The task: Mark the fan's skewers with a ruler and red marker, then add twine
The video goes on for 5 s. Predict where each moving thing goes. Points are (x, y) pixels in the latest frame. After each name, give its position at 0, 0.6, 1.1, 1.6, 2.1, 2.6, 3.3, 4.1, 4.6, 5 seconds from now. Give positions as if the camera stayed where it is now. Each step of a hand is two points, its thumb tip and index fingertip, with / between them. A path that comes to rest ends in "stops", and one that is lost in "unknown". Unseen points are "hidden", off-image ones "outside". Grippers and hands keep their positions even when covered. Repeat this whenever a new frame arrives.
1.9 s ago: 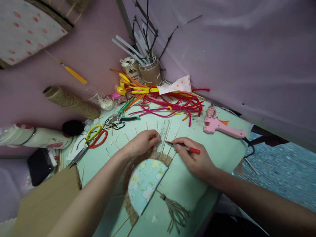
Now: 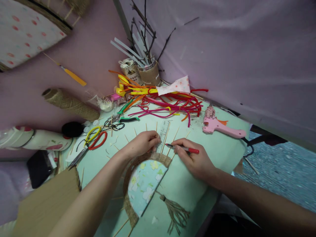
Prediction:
red marker pen: (183, 148) (182, 148) (182, 148) (193, 144) (197, 170) (196, 169) (196, 169) (195, 169) (195, 150) (193, 151)
clear plastic ruler: (163, 135) (163, 135) (163, 135) (152, 139) (166, 140) (170, 142) stops
left hand: (162, 139)/(158, 144) (162, 140)/(158, 144) (162, 140)/(158, 145) (155, 135)/(149, 142) (161, 143)/(157, 151) (166, 143)/(165, 148) stops
right hand: (177, 146)/(172, 146) (177, 146)/(171, 146) (176, 146)/(172, 147) (187, 141)/(180, 140) (188, 168)/(183, 165) (187, 168)/(183, 164) (186, 167)/(181, 164) (187, 166)/(182, 164) (187, 148)/(183, 146) (186, 149)/(182, 147)

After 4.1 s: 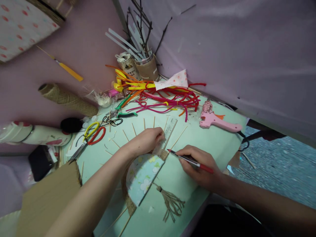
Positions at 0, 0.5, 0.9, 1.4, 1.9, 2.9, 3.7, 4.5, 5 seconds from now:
red marker pen: (190, 161) (191, 144) (189, 144) (187, 145) (186, 146) (186, 146) (198, 159) stops
clear plastic ruler: (166, 135) (166, 134) (167, 134) (166, 134) (166, 135) (166, 134) (166, 133) (172, 136) (173, 137)
right hand: (182, 159)/(177, 157) (183, 142)/(179, 140) (181, 143)/(178, 141) (180, 145)/(176, 144) (180, 145)/(175, 144) (180, 145)/(176, 145) (188, 156)/(183, 155) (186, 160)/(182, 157) (187, 160)/(182, 157)

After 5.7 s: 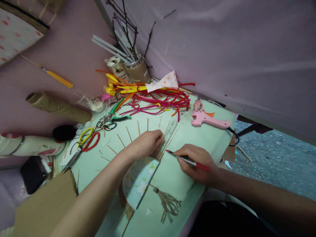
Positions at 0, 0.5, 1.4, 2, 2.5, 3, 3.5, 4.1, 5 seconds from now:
red marker pen: (188, 160) (187, 155) (187, 154) (187, 154) (187, 154) (187, 154) (191, 155) (160, 171) (87, 160)
clear plastic ruler: (166, 138) (166, 138) (167, 137) (167, 137) (167, 138) (167, 138) (119, 154) outside (91, 191)
left hand: (162, 139)/(160, 144) (163, 139)/(160, 144) (164, 140)/(160, 144) (163, 140)/(160, 144) (163, 139)/(160, 144) (163, 140)/(160, 144) (121, 140)/(118, 148) outside/(58, 236) (96, 186)/(95, 188)
right hand: (180, 160)/(175, 158) (180, 153)/(176, 152) (180, 151)/(176, 151) (179, 151)/(175, 151) (180, 151)/(176, 151) (180, 151)/(176, 151) (183, 152)/(179, 152) (151, 172)/(138, 171) (84, 169)/(95, 169)

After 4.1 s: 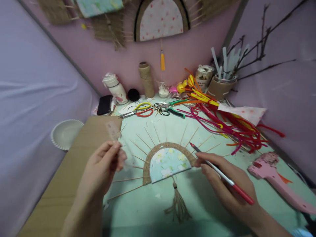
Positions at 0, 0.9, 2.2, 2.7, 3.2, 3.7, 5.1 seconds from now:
red marker pen: (221, 173) (149, 120) (150, 122) (149, 128) stops
clear plastic ruler: (118, 142) (135, 140) (139, 142) stops
left hand: (122, 143)/(120, 147) (140, 140)/(136, 140) (144, 143)/(140, 143) stops
right hand: (205, 167)/(197, 157) (144, 123)/(148, 130) (145, 124)/(148, 130) (147, 131)/(148, 136) (146, 132)/(149, 138) (146, 134)/(149, 138) (146, 130)/(149, 136)

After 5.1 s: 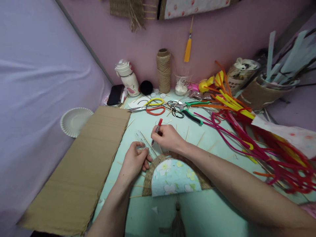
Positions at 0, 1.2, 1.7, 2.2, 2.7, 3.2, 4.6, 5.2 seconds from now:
red marker pen: (157, 131) (155, 135) (153, 138) stops
clear plastic ruler: (145, 145) (134, 155) (135, 156) (138, 153) stops
left hand: (150, 147)/(145, 145) (141, 156)/(134, 156) (142, 156)/(135, 155) (143, 154)/(139, 152) stops
right hand: (153, 133)/(156, 140) (152, 139)/(153, 145) (149, 142)/(151, 148) stops

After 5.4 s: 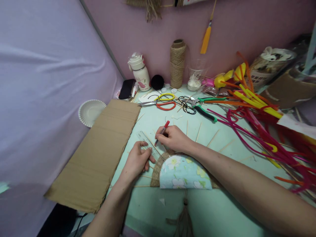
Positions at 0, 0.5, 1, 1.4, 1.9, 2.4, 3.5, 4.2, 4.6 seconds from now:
red marker pen: (162, 132) (162, 132) (162, 133) (162, 132) (165, 128) (181, 109) (156, 157) (157, 157) (166, 137)
clear plastic ruler: (148, 145) (148, 145) (148, 145) (148, 145) (138, 151) (136, 163) (138, 158) stops
left hand: (154, 146)/(149, 144) (152, 147)/(148, 145) (152, 147)/(148, 145) (152, 146)/(148, 145) (139, 147)/(135, 148) (137, 159)/(134, 166) (143, 161)/(142, 168) (146, 170)/(151, 166) (144, 166)/(148, 162)
right hand: (158, 136)/(158, 141) (159, 137)/(158, 142) (158, 137)/(158, 141) (159, 137)/(158, 142) (160, 131)/(160, 137) (168, 109)/(163, 111) (159, 166)/(153, 162) (155, 169)/(155, 162) (157, 146)/(163, 143)

